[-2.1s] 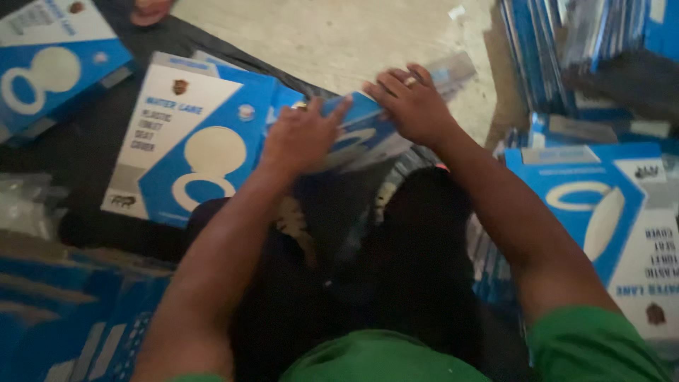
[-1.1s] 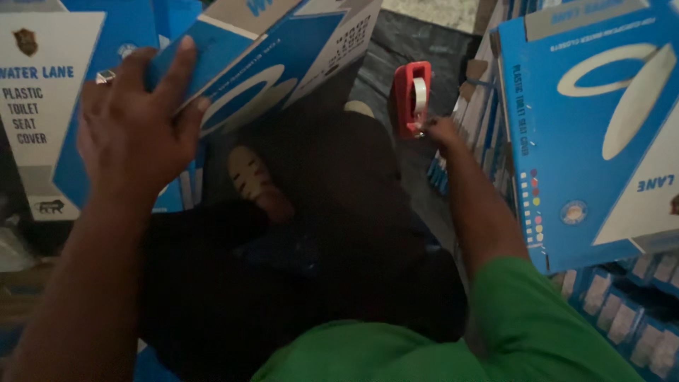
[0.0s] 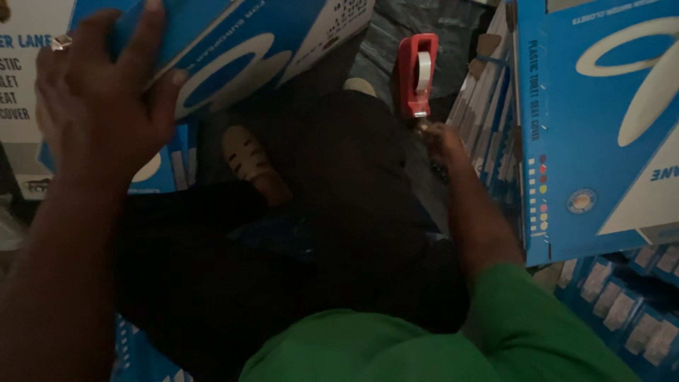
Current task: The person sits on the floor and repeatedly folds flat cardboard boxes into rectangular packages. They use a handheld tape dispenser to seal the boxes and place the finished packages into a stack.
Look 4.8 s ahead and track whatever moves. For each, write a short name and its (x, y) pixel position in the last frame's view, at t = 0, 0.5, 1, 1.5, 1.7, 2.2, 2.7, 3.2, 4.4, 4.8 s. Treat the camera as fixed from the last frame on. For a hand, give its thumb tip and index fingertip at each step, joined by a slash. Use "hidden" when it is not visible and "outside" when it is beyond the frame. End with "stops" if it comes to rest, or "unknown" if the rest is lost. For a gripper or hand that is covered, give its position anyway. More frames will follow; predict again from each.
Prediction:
blue and white toilet seat cover box: (233, 48) (229, 49) (212, 26) (166, 42) (149, 37) (174, 35) (197, 40) (172, 58) (181, 77) (138, 87)
left hand: (160, 90)/(143, 29) (145, 92)/(129, 29) (147, 82)/(112, 4) (103, 99)/(93, 32) (99, 98)/(88, 32) (111, 99)/(99, 36) (115, 102)/(95, 36) (120, 104)/(99, 39) (135, 154)/(89, 102) (116, 167)/(52, 127)
right hand: (425, 120)/(424, 122) (421, 119)/(416, 125) (480, 91)/(470, 92) (225, 30)/(235, 36) (211, 16)/(226, 24) outside/(243, 8) (272, 47)/outside (242, 57)/outside (192, 108)/(99, 33) (150, 103)/(61, 74)

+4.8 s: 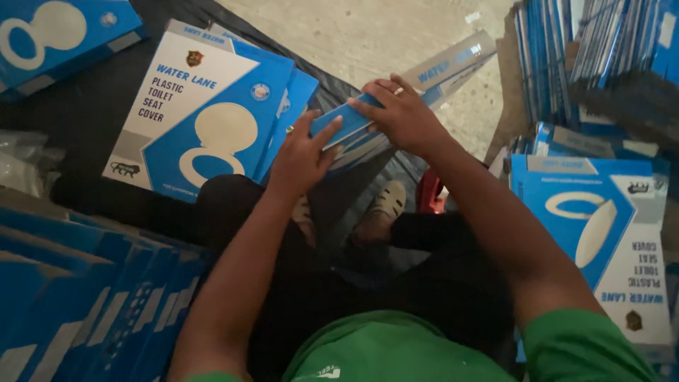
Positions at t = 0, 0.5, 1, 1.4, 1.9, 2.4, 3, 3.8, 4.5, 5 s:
blue and white toilet seat cover box: (387, 117) (393, 118) (398, 122) (395, 126) (390, 127) (383, 126) (381, 122) (389, 104) (386, 105) (393, 100)
left hand: (338, 150)/(340, 118) (332, 143)/(340, 116) (342, 144)/(351, 122) (347, 146)/(352, 123) (343, 150)/(352, 127) (334, 148)/(348, 124) (333, 142)/(349, 117) (334, 146)/(336, 117) (333, 145)/(336, 120) (337, 149)/(342, 118)
right hand: (370, 127)/(352, 101) (507, 161)/(505, 168) (435, 214)/(437, 212) (436, 208)/(437, 209) (436, 211)/(436, 214) (434, 226)/(436, 229) (434, 222)/(432, 224) (362, 131)/(361, 136) (354, 130)/(352, 133) (345, 141)/(370, 119)

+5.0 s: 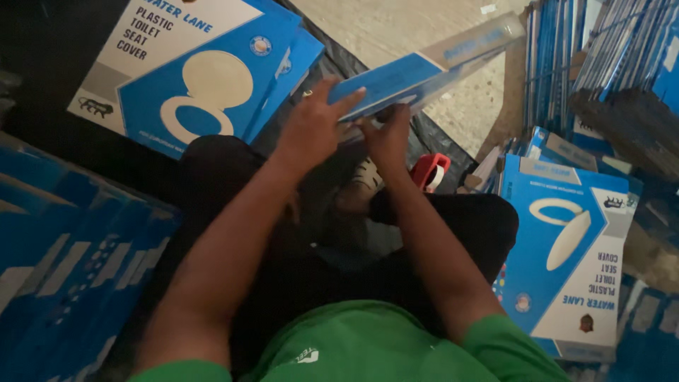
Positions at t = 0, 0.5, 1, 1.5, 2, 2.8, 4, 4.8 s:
blue and white toilet seat cover box: (419, 83) (415, 84) (420, 87) (375, 85) (197, 2) (195, 56) (207, 65) (199, 76)
stack of assembled blue boxes: (191, 66) (191, 66) (191, 66) (191, 66) (191, 66) (191, 66) (276, 132) (260, 144)
left hand: (351, 129)/(363, 95) (348, 130)/(361, 97) (351, 134)/(353, 103) (326, 86)/(313, 64) (206, 117)/(179, 118) (229, 150)/(233, 163) (229, 201)/(204, 190) (203, 199)/(218, 201)
right hand: (357, 121)/(388, 100) (355, 119)/(392, 74) (374, 85)/(396, 79) (440, 172)/(452, 167) (418, 199)/(420, 192) (403, 189)/(407, 176) (330, 25)/(319, 40) (313, 20)/(304, 29)

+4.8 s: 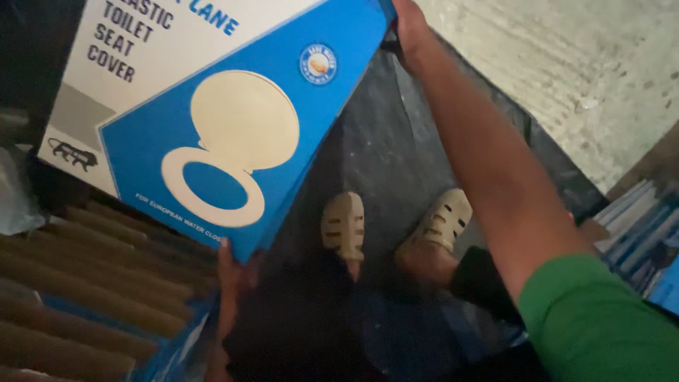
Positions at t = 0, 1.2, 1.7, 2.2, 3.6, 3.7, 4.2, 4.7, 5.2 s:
blue and white toilet seat cover box: (212, 101) (241, 55) stops
blue and white foldable cardboard box: outside outside outside outside outside outside outside (509, 272) (550, 158)
stack of assembled blue boxes: (297, 186) (323, 129) stops
left hand: (228, 243)/(245, 236) outside outside outside (445, 340)/(439, 306) (472, 366)/(469, 326) (512, 376)/(552, 381) (337, 241)/(337, 210) (253, 209)/(277, 174)

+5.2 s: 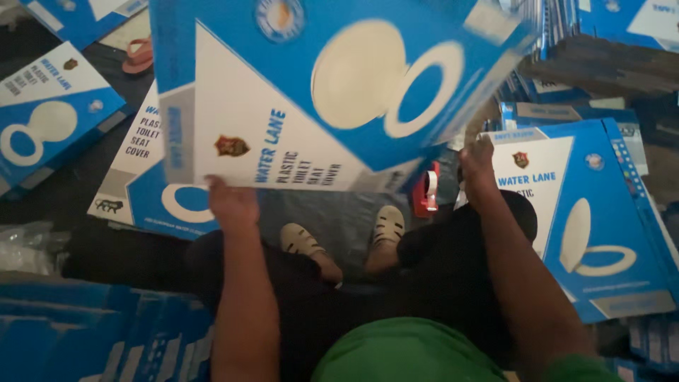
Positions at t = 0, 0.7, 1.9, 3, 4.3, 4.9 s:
blue and white foldable cardboard box: (334, 90) (365, 140) (355, 159) (336, 157) (343, 160) (348, 154)
left hand: (211, 171)/(220, 155) (279, 151)/(242, 134) (274, 146)/(262, 142) (309, 169)/(260, 138) (321, 188)/(293, 144) (306, 181)/(294, 145)
right hand: (463, 146)/(486, 129) (414, 112)/(405, 100) (377, 143)/(371, 131) (372, 157)/(380, 154) (333, 170)/(323, 162) (371, 161)/(379, 148)

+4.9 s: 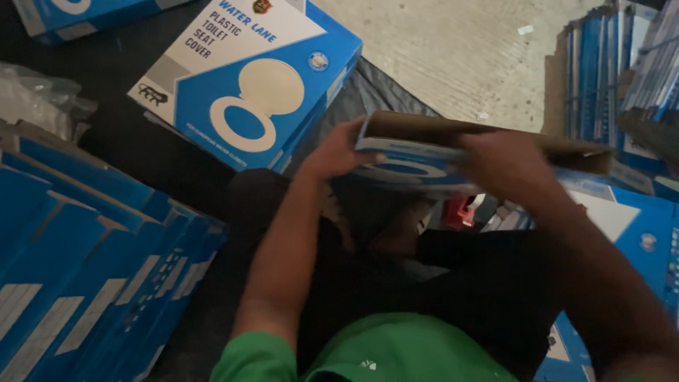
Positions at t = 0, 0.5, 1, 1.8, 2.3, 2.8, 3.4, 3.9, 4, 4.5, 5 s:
blue and white foldable cardboard box: (472, 164) (479, 168) (456, 163) (436, 147) (429, 152) (435, 152) (439, 152) (434, 153) (436, 154) (435, 152) (456, 156)
left hand: (381, 161)/(384, 118) (375, 160)/(380, 116) (357, 153)/(361, 102) (338, 123)/(336, 112) (339, 124)/(338, 109) (349, 123)/(323, 80) (348, 118)/(333, 88) (346, 106)/(333, 94) (350, 103)/(331, 98) (396, 140)/(402, 122) (430, 164)/(439, 145)
right hand: (458, 171)/(470, 160) (552, 182)/(589, 163) (536, 195)/(569, 163) (493, 176)/(525, 151) (487, 178)/(528, 154) (511, 185)/(556, 169) (524, 178)/(549, 154) (531, 168)/(546, 157) (530, 164)/(556, 160) (527, 154)/(567, 142) (482, 168)/(499, 137)

